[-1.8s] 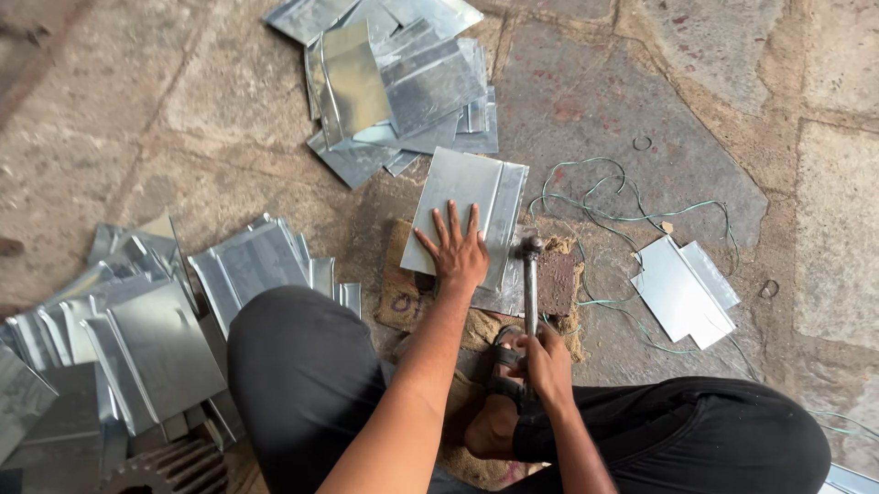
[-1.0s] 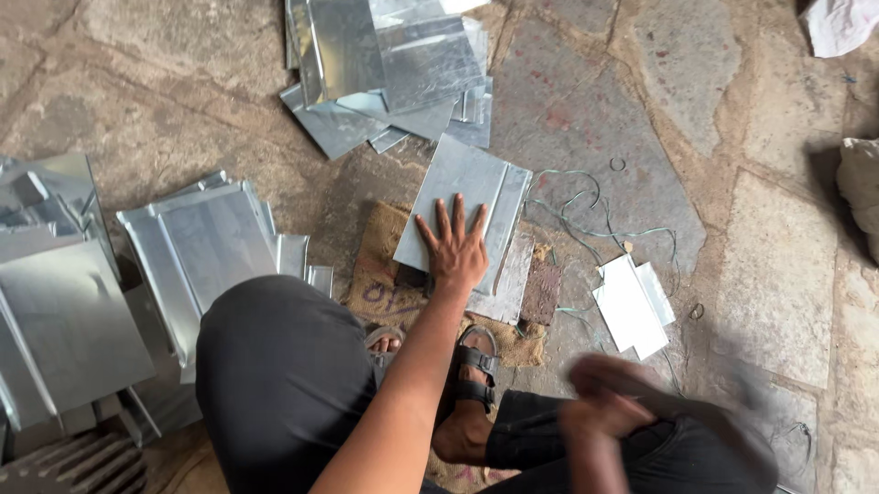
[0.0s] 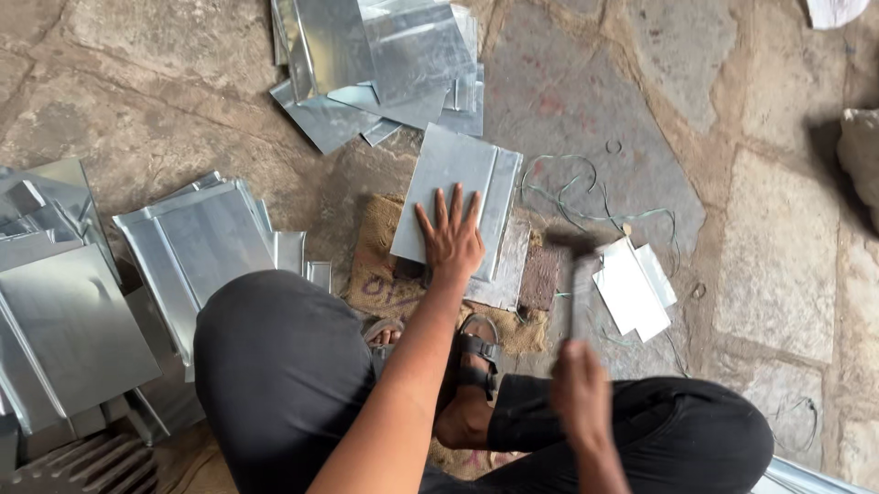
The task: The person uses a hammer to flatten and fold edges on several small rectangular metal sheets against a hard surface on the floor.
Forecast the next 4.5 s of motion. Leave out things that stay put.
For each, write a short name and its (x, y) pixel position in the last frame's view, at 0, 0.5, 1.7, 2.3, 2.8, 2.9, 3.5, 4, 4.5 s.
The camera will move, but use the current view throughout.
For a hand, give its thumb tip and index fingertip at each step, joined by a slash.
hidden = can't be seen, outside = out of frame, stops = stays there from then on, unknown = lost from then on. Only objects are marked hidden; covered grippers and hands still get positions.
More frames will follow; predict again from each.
ball-peen hammer: (578, 305) (553, 301) (528, 294) (521, 286) (554, 302) (606, 295) (680, 278) (530, 278) (586, 264)
ribbed rectangular metal sheet: (457, 202) (453, 205) (456, 221) (458, 221) (455, 219) (453, 207) (450, 207) (446, 216) (447, 209)
left hand: (474, 231)/(475, 197) (471, 232)/(472, 198) (478, 253)/(477, 216) (439, 224)/(398, 208) (440, 219)/(393, 196) (438, 220)/(392, 198) (437, 211)/(390, 194) (435, 212)/(387, 188) (433, 218)/(391, 199)
right hand: (575, 350)/(562, 372) (547, 333)/(535, 340) (524, 324)/(523, 342) (517, 313)/(511, 330) (559, 333)/(538, 346) (594, 346)/(565, 353) (650, 328)/(619, 342) (525, 299)/(519, 313) (557, 295)/(540, 302)

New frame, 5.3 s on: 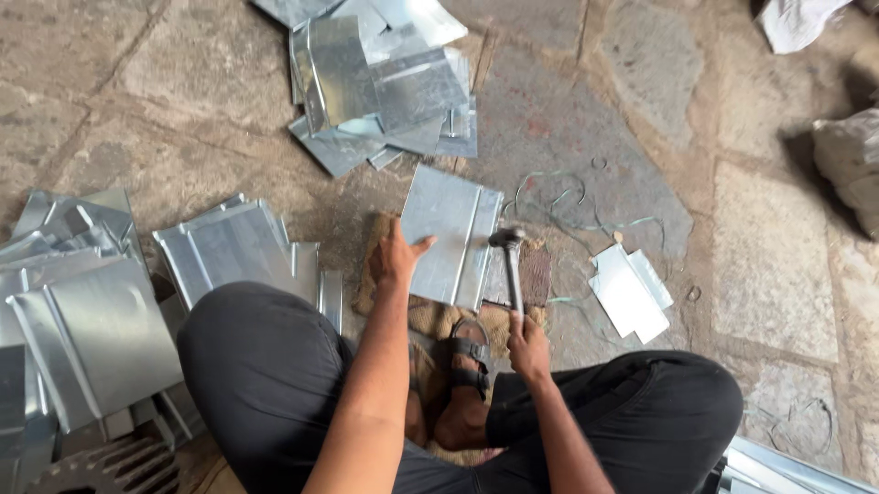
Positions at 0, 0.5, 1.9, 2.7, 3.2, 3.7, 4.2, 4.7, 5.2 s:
ball-peen hammer: (515, 285) (646, 264) (636, 257) (524, 256) (515, 274) (525, 277) (529, 282) (554, 288) (528, 284)
ribbed rectangular metal sheet: (448, 237) (452, 239) (445, 252) (441, 251) (440, 250) (443, 246) (478, 212) (457, 240) (457, 253)
left hand: (438, 238)/(398, 215) (435, 240)/(396, 221) (428, 252)/(390, 230) (425, 253)/(388, 232) (423, 248)/(385, 240) (413, 243)/(399, 250) (445, 251)/(460, 232) (439, 275)/(456, 260) (439, 263)/(432, 258)
right hand: (527, 307)/(520, 328) (602, 304)/(578, 290) (601, 294)/(570, 303) (540, 283)/(532, 306) (522, 299)/(513, 313) (528, 305)/(519, 329) (538, 307)/(520, 329) (548, 309)/(535, 330) (524, 311)/(520, 331)

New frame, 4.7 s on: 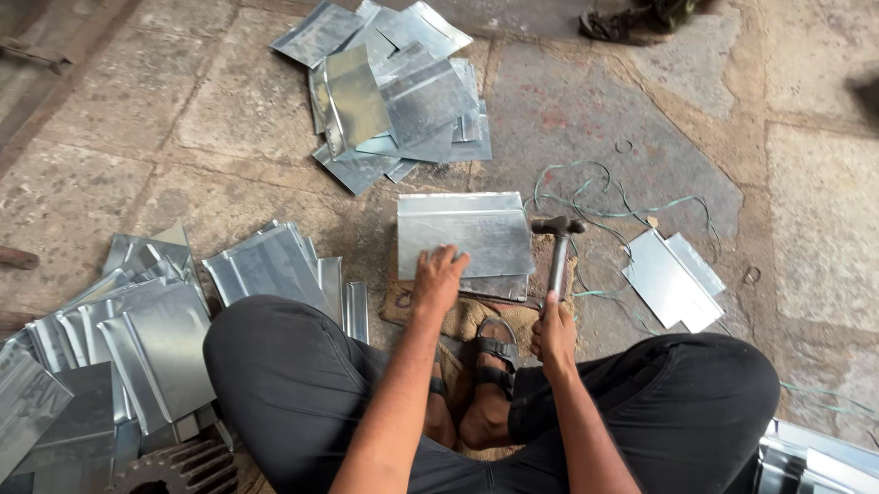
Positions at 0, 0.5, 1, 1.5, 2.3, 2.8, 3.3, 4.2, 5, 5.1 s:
ball-peen hammer: (558, 270) (530, 268) (540, 281) (515, 276) (564, 273) (578, 259) (561, 256) (530, 262) (534, 304) (544, 290)
ribbed rectangular metal sheet: (463, 236) (459, 247) (448, 245) (492, 236) (478, 261) (480, 244) (465, 227) (464, 222) stops
left hand: (450, 272)/(465, 255) (443, 258)/(436, 254) (409, 258)/(401, 271) (455, 276)/(446, 288) (401, 253)/(383, 263) (519, 276)/(501, 256) (494, 225)/(470, 204) (481, 234)/(474, 210) (487, 231)/(485, 207) (488, 230)/(486, 207)
right hand: (553, 291)/(544, 314) (527, 296)/(527, 316) (528, 300)/(529, 316) (516, 310)/(528, 312) (560, 297)/(553, 311) (572, 282)/(566, 299) (561, 282)/(554, 297) (530, 290)/(532, 288) (532, 311)/(530, 324) (544, 299)/(539, 319)

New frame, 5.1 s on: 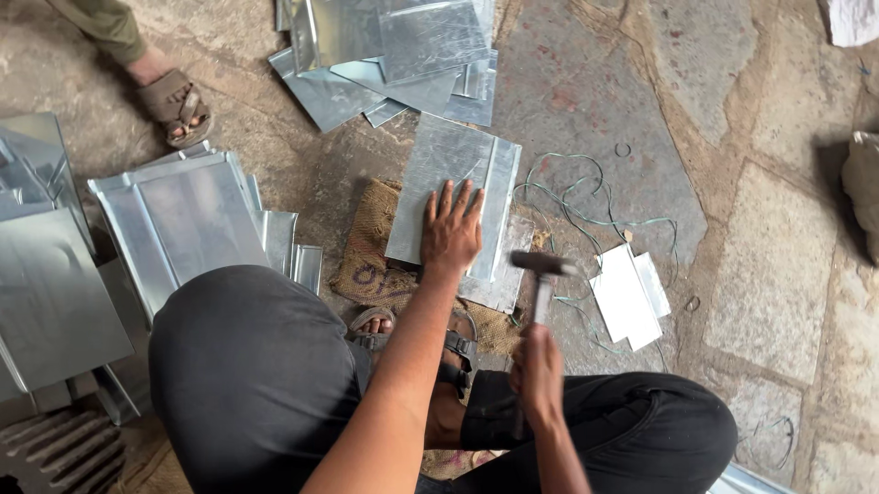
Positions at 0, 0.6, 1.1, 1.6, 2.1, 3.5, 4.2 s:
ball-peen hammer: (538, 316) (542, 297) (570, 284) (535, 274) (536, 296) (557, 302) (564, 296)
ribbed rectangular metal sheet: (453, 195) (454, 198) (459, 197) (457, 197) (463, 193) (458, 222) (455, 216)
left hand: (478, 216)/(481, 186) (478, 222)/(482, 191) (481, 226)/(486, 191) (484, 225)/(487, 189) (493, 229)/(482, 187) (483, 225)/(496, 192) (481, 223)/(497, 191)
right hand: (539, 329)/(522, 342) (545, 318)/(533, 331) (560, 303)/(545, 320) (541, 288)/(536, 297) (527, 311)/(524, 319) (546, 324)/(566, 289) (549, 316)/(563, 290)

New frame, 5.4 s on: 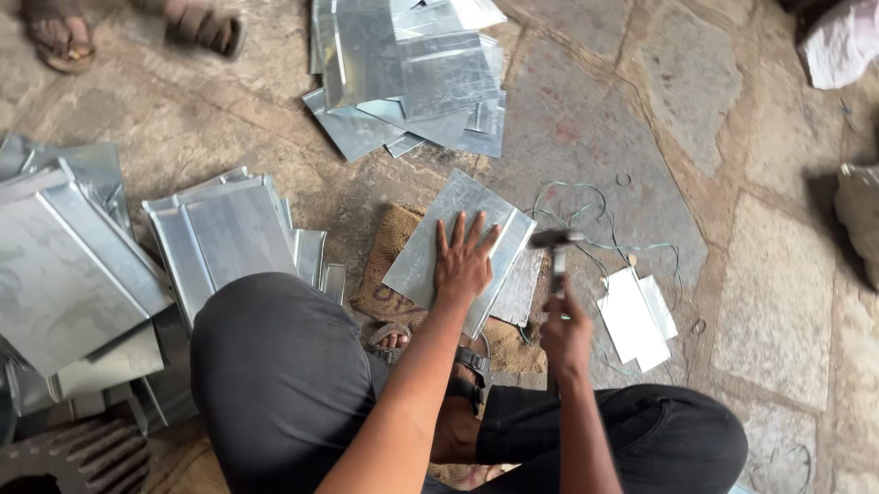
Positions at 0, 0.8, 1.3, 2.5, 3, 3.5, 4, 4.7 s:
ball-peen hammer: (558, 285) (571, 262) (544, 275) (512, 321) (501, 311) (508, 325) (519, 328) (530, 333)
ribbed rectangular metal sheet: (459, 252) (453, 241) (445, 249) (451, 235) (444, 232) (442, 232) (464, 254) (467, 252)
left hand: (485, 250)/(496, 218) (479, 248)/(492, 218) (472, 253)/(479, 221) (466, 289)/(470, 258) (468, 316)/(471, 286) (465, 300)/(470, 276) (470, 343)/(486, 307) (444, 263)/(441, 235)
right hand: (548, 295)/(563, 266) (561, 279)/(572, 256) (532, 297)/(542, 271) (512, 324)/(522, 301) (496, 310)/(507, 291) (509, 326)/(517, 301) (520, 323)/(528, 300) (535, 333)/(538, 312)

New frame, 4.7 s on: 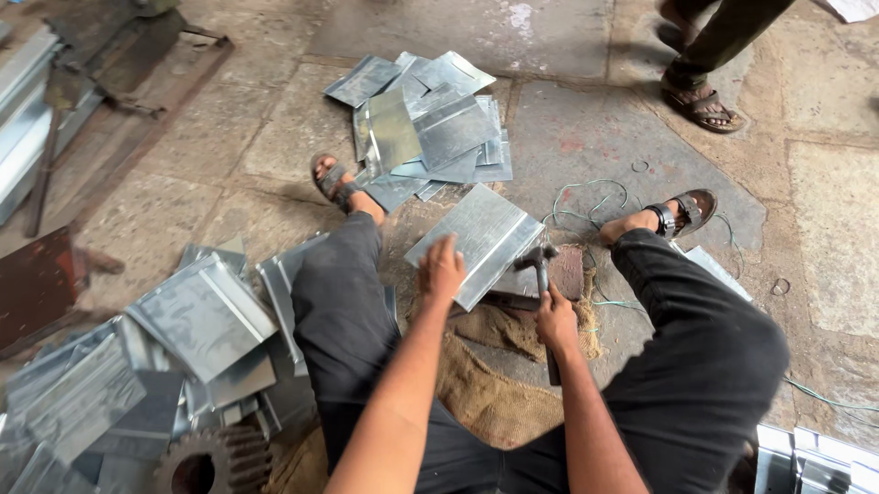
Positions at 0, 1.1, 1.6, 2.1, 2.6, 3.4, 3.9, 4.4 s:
ball-peen hammer: (545, 299) (516, 296) (515, 274) (573, 251) (641, 237) (525, 224) (631, 204) (578, 184)
ribbed rectangular metal sheet: (475, 244) (475, 224) (477, 224) stops
left hand: (458, 255)/(451, 235) (465, 227)/(436, 240) (472, 227)/(434, 235) (472, 228)/(437, 234) (468, 222)/(435, 231) (469, 222)/(434, 231) (468, 223)/(439, 235) (467, 223)/(440, 236)
right hand: (546, 295)/(550, 282) (510, 300)/(514, 316) (516, 271)/(513, 295) (531, 252)/(534, 271) (631, 250)/(612, 219) (525, 247)/(519, 259) (594, 228)/(585, 224) (569, 228)/(564, 244)

